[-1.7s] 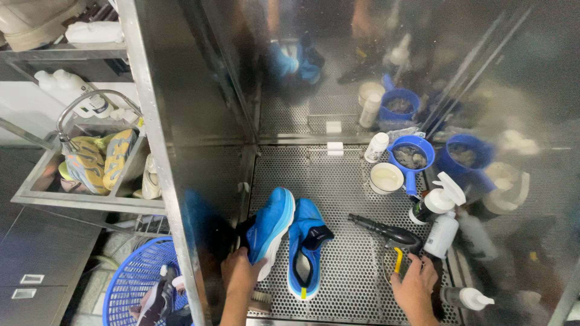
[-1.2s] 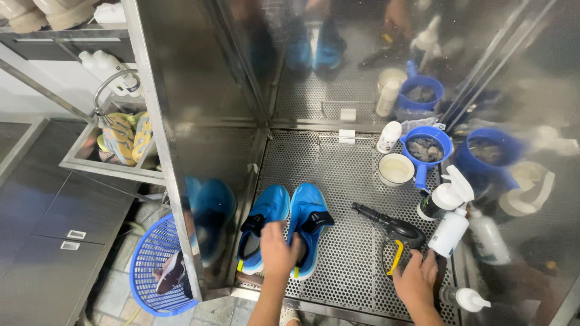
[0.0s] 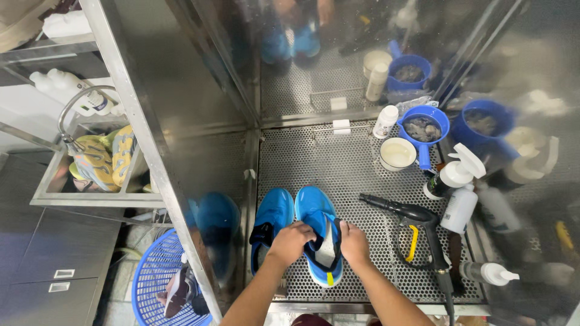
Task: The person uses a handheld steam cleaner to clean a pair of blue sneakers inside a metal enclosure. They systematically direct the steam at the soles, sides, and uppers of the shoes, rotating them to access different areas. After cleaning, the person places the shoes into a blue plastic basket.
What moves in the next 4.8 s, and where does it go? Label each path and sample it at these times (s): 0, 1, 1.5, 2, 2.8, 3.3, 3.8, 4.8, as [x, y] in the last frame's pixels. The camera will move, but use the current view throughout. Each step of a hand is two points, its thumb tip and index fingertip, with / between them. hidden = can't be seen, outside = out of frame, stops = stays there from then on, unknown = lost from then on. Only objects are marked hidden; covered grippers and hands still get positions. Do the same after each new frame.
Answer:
blue sneaker with red and white sole: [319, 234] [319, 202] [315, 195] [316, 197] [311, 186] [311, 187] [312, 186] [317, 191]
black steam gun with yellow trigger: [414, 216] [418, 237] [429, 274] [426, 271] [421, 290] [415, 272] [411, 258] [418, 257]
left hand: [303, 242]/[313, 240] [312, 216]/[299, 217] [301, 201]/[293, 209] [302, 201]/[295, 209] [299, 201]/[296, 188] stops
right hand: [343, 221]/[342, 228] [417, 261]/[411, 261] [430, 297]/[423, 302] [428, 294]/[425, 302] [428, 322]/[425, 318] [413, 299]/[418, 307] [408, 280]/[413, 290] [413, 278]/[410, 281]

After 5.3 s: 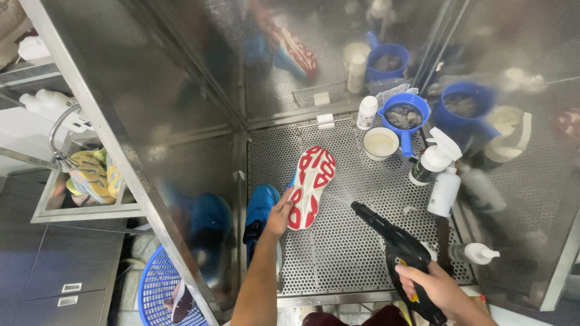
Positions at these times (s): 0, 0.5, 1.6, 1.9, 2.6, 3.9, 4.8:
blue sneaker with red and white sole: [310, 187] [309, 187] [325, 176] [322, 177] [322, 177] [316, 185] [317, 197]
black steam gun with yellow trigger: [405, 248] [400, 248] [422, 289] [415, 283] [407, 285] [423, 277] [413, 252]
left hand: [291, 201]/[293, 188] [289, 201]/[291, 188] [330, 194]/[328, 189] [322, 196]/[326, 198] [323, 198]/[327, 199] [322, 209]/[306, 193] [324, 223]/[316, 194]
right hand: [400, 268]/[403, 273] [397, 273]/[405, 282] [417, 307]/[422, 296] [413, 308]/[418, 305] [402, 309]/[415, 320] [418, 302]/[422, 303] [404, 271]/[411, 281]

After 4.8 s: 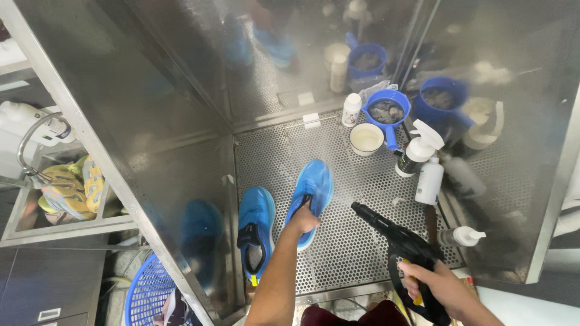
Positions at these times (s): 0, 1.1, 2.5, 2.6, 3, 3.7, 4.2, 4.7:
blue sneaker with red and white sole: [310, 199] [300, 195] [310, 180] stops
black steam gun with yellow trigger: [408, 245] [424, 247] [405, 268] [399, 269] [396, 258] [401, 233] [401, 247] [391, 264]
left hand: [318, 224]/[309, 196] [311, 208]/[306, 192] [308, 195]/[300, 177] [308, 196]/[300, 178] [305, 197]/[297, 180] stops
right hand: [401, 264]/[408, 274] [429, 264]/[420, 255] [401, 289]/[410, 298] [395, 288]/[404, 297] [390, 276]/[401, 287] [393, 255]/[399, 263] [393, 270]/[406, 280] [390, 285]/[405, 293]

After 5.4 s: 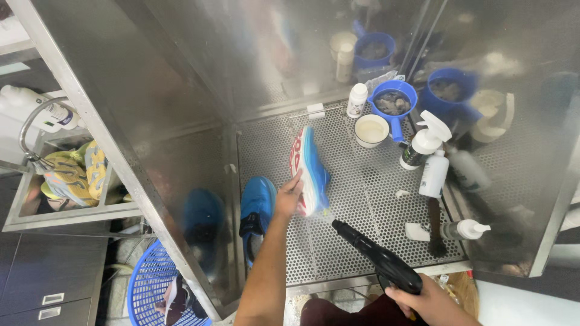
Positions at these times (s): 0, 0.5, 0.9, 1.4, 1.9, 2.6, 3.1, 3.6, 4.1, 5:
blue sneaker with red and white sole: [309, 171] [309, 171] [308, 171] [302, 176] [304, 190] [320, 209] [322, 225] stops
black steam gun with yellow trigger: [389, 265] [387, 265] [400, 258] [402, 258] [401, 252] [378, 247] [364, 231] [369, 229] stops
left hand: [302, 184]/[300, 173] [302, 186]/[300, 174] [303, 184]/[300, 172] [298, 198]/[289, 179] [310, 214]/[301, 207] [331, 202]/[320, 198] [335, 258]/[327, 202] [336, 242]/[331, 210] stops
right hand: [388, 290]/[401, 297] [385, 289]/[399, 299] [393, 281]/[398, 286] [396, 282]/[403, 287] [397, 279]/[403, 281] [376, 272]/[385, 278] [369, 252]/[375, 255] [378, 247]/[392, 253] stops

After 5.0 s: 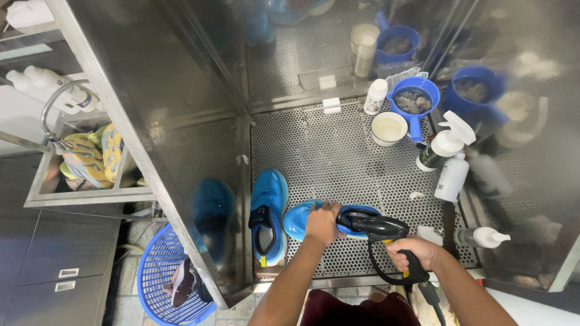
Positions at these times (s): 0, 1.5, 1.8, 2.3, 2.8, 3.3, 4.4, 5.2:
blue sneaker with red and white sole: [330, 221] [326, 222] [327, 221] [344, 216] [360, 200] [340, 190] [336, 183] [314, 211]
black steam gun with yellow trigger: [381, 227] [380, 228] [381, 228] [444, 249] [437, 251] [431, 255] [428, 253] [411, 250]
left hand: [345, 238]/[341, 207] [343, 238]/[340, 207] [343, 238]/[339, 205] [332, 237]/[334, 199] [328, 184]/[349, 191] [319, 184]/[329, 184] [309, 182]/[322, 180] [280, 199]/[284, 189]
right hand: [388, 246]/[400, 252] [388, 247]/[397, 251] [388, 249]/[396, 254] [445, 279]/[438, 271] [428, 277]/[428, 274] [425, 280]/[425, 275] [422, 279]/[424, 277] [405, 272]/[400, 267]

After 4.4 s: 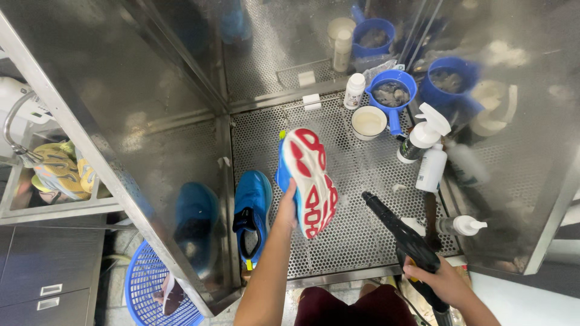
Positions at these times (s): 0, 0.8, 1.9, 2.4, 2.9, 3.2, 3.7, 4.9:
blue sneaker with red and white sole: [252, 217] [257, 216] [331, 170] [283, 175] [300, 174] [303, 178] [303, 178] [307, 155]
blue sneaker with red and white sole: [307, 182] [278, 214] stops
black steam gun with yellow trigger: [411, 242] [395, 240] [412, 238] [404, 260] [404, 263] [403, 261] [407, 258] [404, 276]
left hand: [292, 178]/[306, 175] [264, 198]/[267, 188] [326, 191]/[309, 180] [282, 194]/[268, 187] [286, 184]/[285, 181] [288, 186]/[283, 184] [290, 188]/[284, 187] [305, 167]/[313, 169]
right hand: [407, 267]/[408, 265] [391, 261]/[385, 257] [404, 258]/[406, 260] [400, 283]/[404, 286] [396, 286]/[404, 287] [401, 285]/[407, 288] [405, 285]/[419, 294] [398, 298]/[410, 312]

